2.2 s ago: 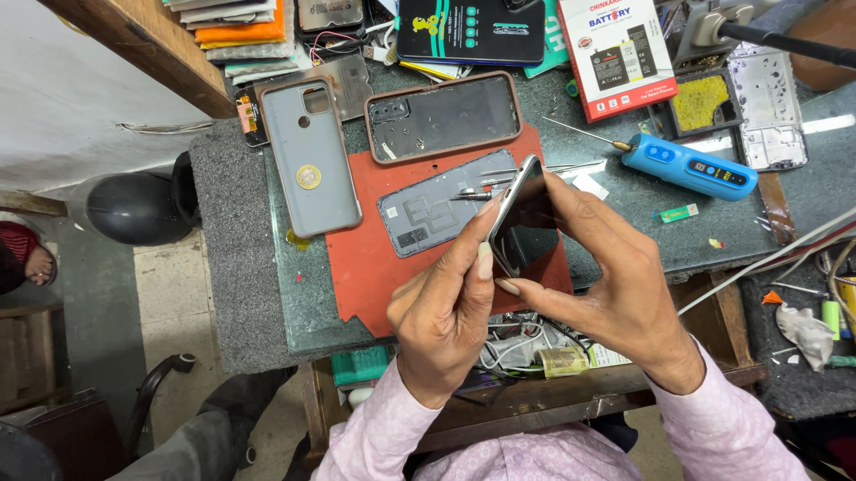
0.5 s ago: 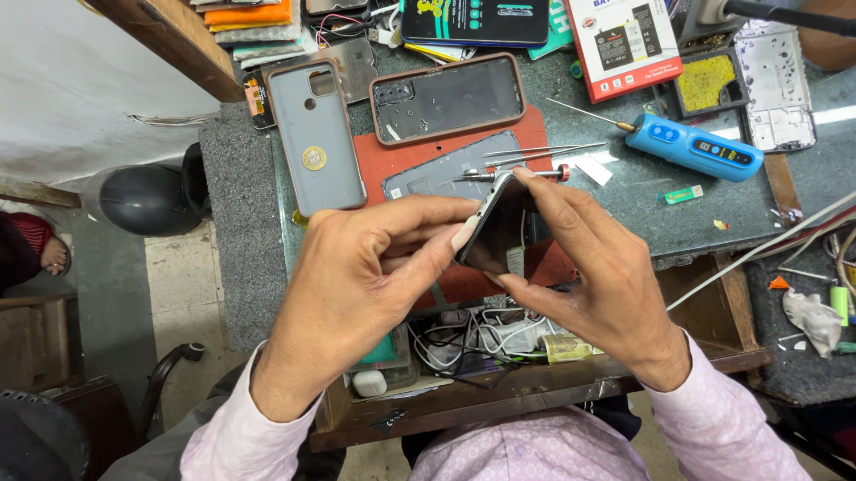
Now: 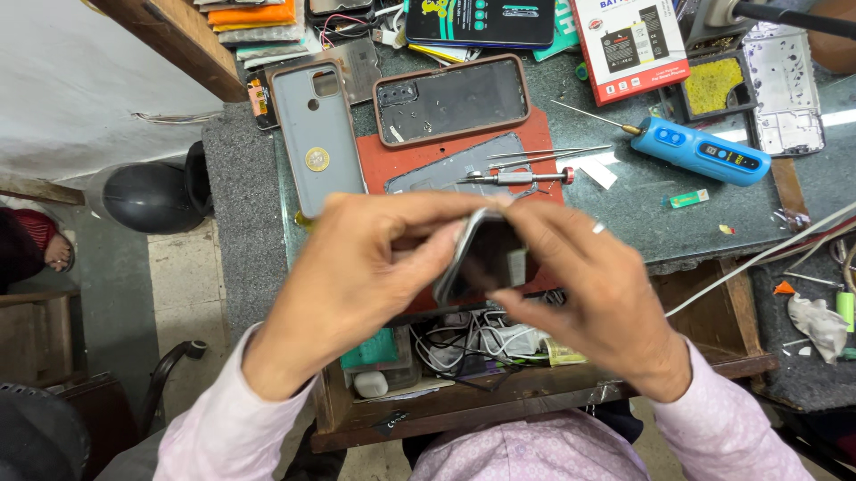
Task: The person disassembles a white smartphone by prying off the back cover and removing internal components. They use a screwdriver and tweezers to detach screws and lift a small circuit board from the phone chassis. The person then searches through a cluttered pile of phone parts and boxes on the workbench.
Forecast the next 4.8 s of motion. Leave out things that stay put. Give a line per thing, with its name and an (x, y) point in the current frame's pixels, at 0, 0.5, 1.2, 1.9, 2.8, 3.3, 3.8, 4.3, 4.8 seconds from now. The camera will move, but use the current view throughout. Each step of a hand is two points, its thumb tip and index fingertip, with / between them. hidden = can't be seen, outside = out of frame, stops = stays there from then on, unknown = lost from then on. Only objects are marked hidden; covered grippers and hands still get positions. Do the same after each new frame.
white smartphone: (481, 257) (495, 239) (521, 241) (519, 250) (489, 269) (473, 283) stops
thin metal pry blade: (598, 172) (598, 172) (598, 172) (602, 168) (617, 209) (609, 208) (634, 248) (558, 281) hidden
left hand: (457, 232)/(493, 195) (459, 229)/(468, 182) (514, 211)/(488, 131) (500, 276)/(528, 238) (488, 287)/(500, 247) (501, 304)/(508, 281) (500, 310)/(510, 292) (499, 311)/(507, 288) (498, 305)/(506, 282)
right hand: (499, 295)/(511, 199) (496, 284)/(521, 195) (553, 274)/(543, 243) (614, 198)/(615, 170) (607, 280)/(626, 222) (593, 286)/(611, 214) (650, 265)/(640, 236) (586, 296)/(568, 275) (591, 302)/(563, 283)

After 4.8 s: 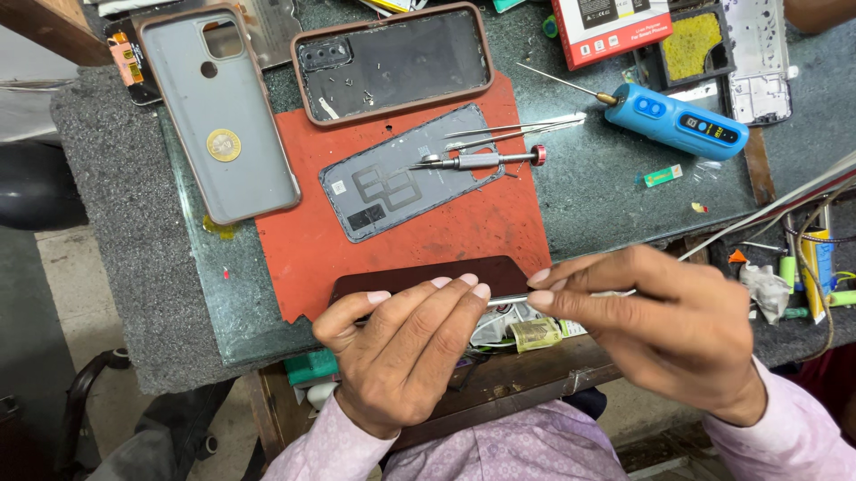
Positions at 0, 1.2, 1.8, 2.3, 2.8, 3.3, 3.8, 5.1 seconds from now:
white smartphone: (431, 289) (427, 286) (429, 281) (427, 278) (437, 271) (430, 272) (433, 276) (435, 269)
left hand: (468, 317)/(475, 288) (475, 308)/(482, 288) (496, 293)/(504, 265) (487, 286)/(493, 256) (494, 274)/(464, 259) (486, 274)/(460, 255) (489, 276)/(470, 257) (489, 275)/(510, 238)
right hand: (572, 303)/(542, 289) (564, 299)/(537, 280) (569, 282)/(544, 256) (570, 267)/(550, 242) (588, 227)/(605, 194) (536, 272)/(547, 256) (559, 285)/(543, 255) (530, 259)/(541, 244)

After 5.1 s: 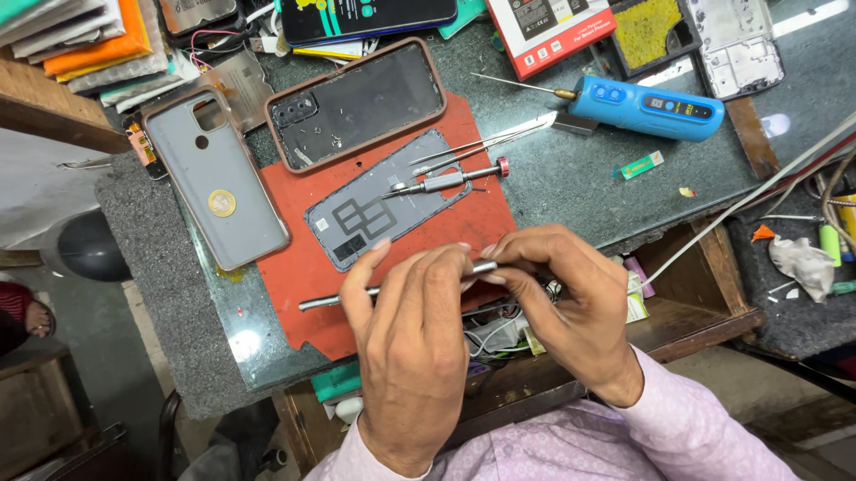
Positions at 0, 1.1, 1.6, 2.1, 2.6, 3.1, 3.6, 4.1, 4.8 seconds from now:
white smartphone: (401, 285) (423, 291) (458, 258) (454, 268) (458, 277) (465, 286) (471, 297) (490, 313) (496, 331)
left hand: (450, 286)/(459, 250) (438, 336)/(414, 243) (496, 297)/(409, 188) (506, 291)/(403, 207) (507, 303)/(408, 227) (498, 318)/(423, 229) (497, 335)/(437, 237) (514, 349)/(465, 246) (545, 367)/(476, 259)
right hand: (501, 266)/(506, 250) (492, 278)/(474, 272) (512, 260)/(496, 210) (506, 266)/(494, 215) (511, 261)/(494, 223) (525, 267)/(500, 249) (527, 281)/(504, 276) (536, 292)/(501, 265) (548, 306)/(495, 266)

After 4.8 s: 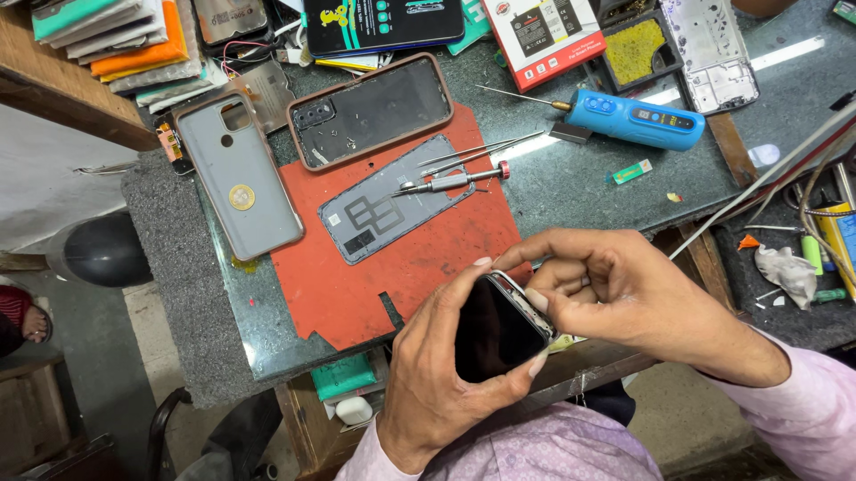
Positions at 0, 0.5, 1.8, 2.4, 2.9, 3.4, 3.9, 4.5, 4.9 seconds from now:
white smartphone: (498, 329) (473, 334) (505, 396) (505, 392) (497, 388) (504, 388) (487, 390) (475, 383) (447, 360)
small green circuit board: hidden hidden hidden hidden hidden hidden (487, 352) (474, 342) (437, 306)
left hand: (543, 362)/(480, 261) (426, 286)/(507, 264) (487, 400)/(537, 347) (496, 403)/(527, 341) (485, 400)/(519, 338) (491, 400)/(523, 337) (468, 377)/(523, 337) (451, 365)/(505, 323) (407, 336)/(469, 282)
right hand: (545, 305)/(497, 269) (523, 298)/(503, 242) (545, 393)/(549, 363) (533, 384)/(525, 351) (524, 374)/(512, 349) (525, 378)/(519, 347) (518, 375)/(510, 343) (512, 365)/(509, 324) (517, 276)/(505, 252)

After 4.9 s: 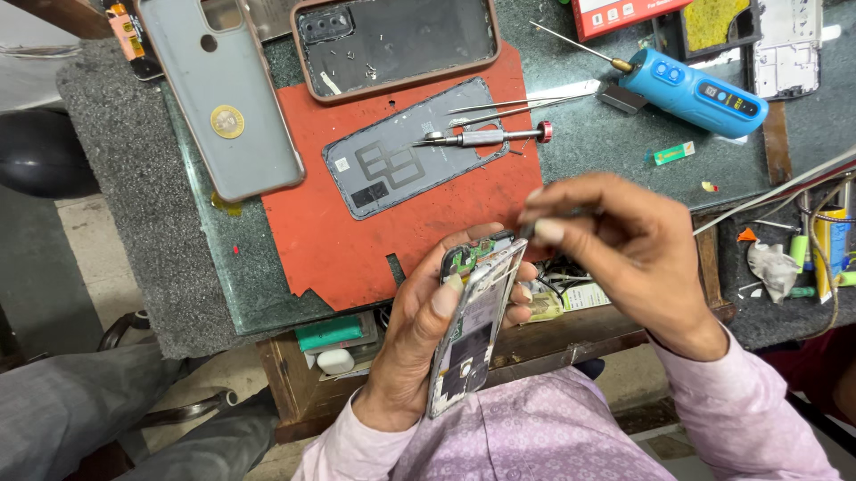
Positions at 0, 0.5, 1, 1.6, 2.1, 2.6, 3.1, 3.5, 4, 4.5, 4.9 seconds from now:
white smartphone: (475, 321) (485, 333) (497, 333) (435, 241) (439, 236) (440, 237) (441, 242) (445, 238) (460, 226) stops
metal tweezers: (522, 107) (522, 107) (522, 107) (522, 107) (532, 90) (680, 76) (612, 189) (620, 258) (602, 259) (601, 250) (595, 261)
small black speaker module: (548, 222) (520, 185) stops
small green circuit board: (468, 257) (464, 247) (483, 247) hidden hidden hidden hidden hidden (500, 204) (498, 205) (492, 203)
left hand: (443, 293)/(498, 231) (438, 261)/(512, 224) (451, 257)/(528, 252) (495, 284)/(468, 175) (502, 273)/(470, 176) (495, 274)/(472, 178) (493, 278)/(475, 188) (505, 272)/(470, 176) (513, 257)/(461, 167) (509, 262)/(457, 169) (507, 259)/(448, 174)
right hand: (554, 231)/(544, 202) (518, 307)/(522, 229) (540, 286)/(539, 263) (527, 226)/(508, 223) (599, 109)/(578, 88) (690, 105)/(709, 84) (582, 197)/(594, 185) (581, 237)/(585, 208) (552, 234)/(561, 212) (544, 230)/(551, 207) (542, 231)/(545, 209)

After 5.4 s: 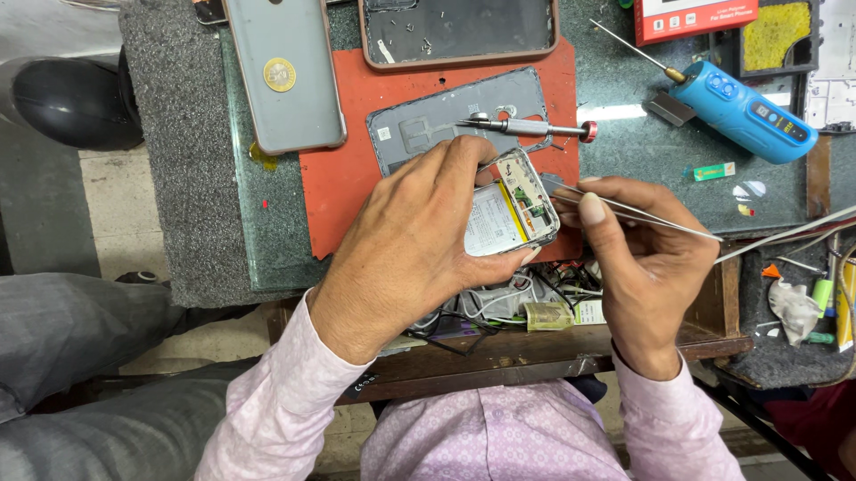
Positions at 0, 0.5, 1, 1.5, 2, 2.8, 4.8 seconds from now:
white smartphone: (484, 216) (486, 217) (488, 216) (475, 224) (478, 229) (477, 230) outside
metal tweezers: (634, 212) (626, 212) (618, 218) (633, 223) (614, 291) (640, 245) (656, 203)
small green circuit board: (524, 198) (525, 199) (525, 197) hidden hidden hidden (611, 181)
left hand: (532, 256)/(489, 158) (531, 254)/(488, 160) (531, 257)/(493, 159) (535, 259)/(497, 163) (540, 262)/(498, 163) (535, 264)/(497, 166) (473, 44)/outside
right hand: (591, 204)/(592, 185) (580, 208)/(582, 189) (573, 213)/(575, 189) (598, 215)/(593, 193) (579, 257)/(582, 232) (625, 242)/(619, 212) (617, 196)/(646, 190)

